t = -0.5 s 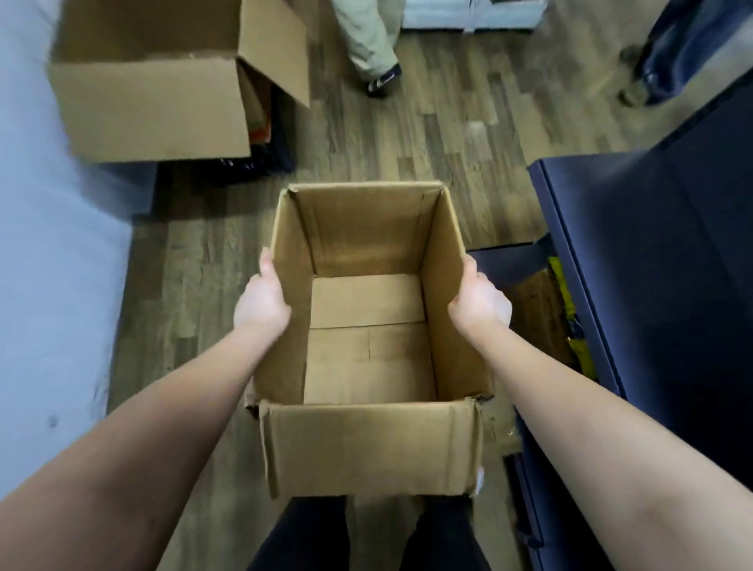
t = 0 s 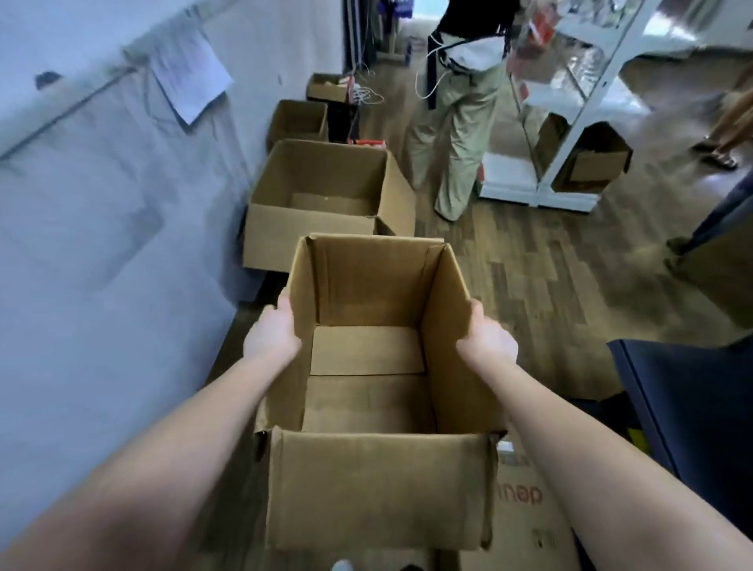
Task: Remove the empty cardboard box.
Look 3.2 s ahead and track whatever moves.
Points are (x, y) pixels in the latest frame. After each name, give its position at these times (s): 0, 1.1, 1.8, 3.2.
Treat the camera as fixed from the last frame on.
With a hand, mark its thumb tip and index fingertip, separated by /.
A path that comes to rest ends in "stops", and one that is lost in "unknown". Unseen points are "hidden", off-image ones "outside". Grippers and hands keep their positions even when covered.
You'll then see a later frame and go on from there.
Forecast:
empty open cardboard box: (374, 383) (337, 172) (300, 113) (320, 169)
left hand: (290, 334)/(284, 284) (273, 150)/(264, 113) (256, 90)/(254, 59) (288, 168)/(288, 150)
right hand: (466, 339)/(475, 298) (392, 143)/(396, 116) (351, 104)/(362, 82) (357, 177)/(365, 162)

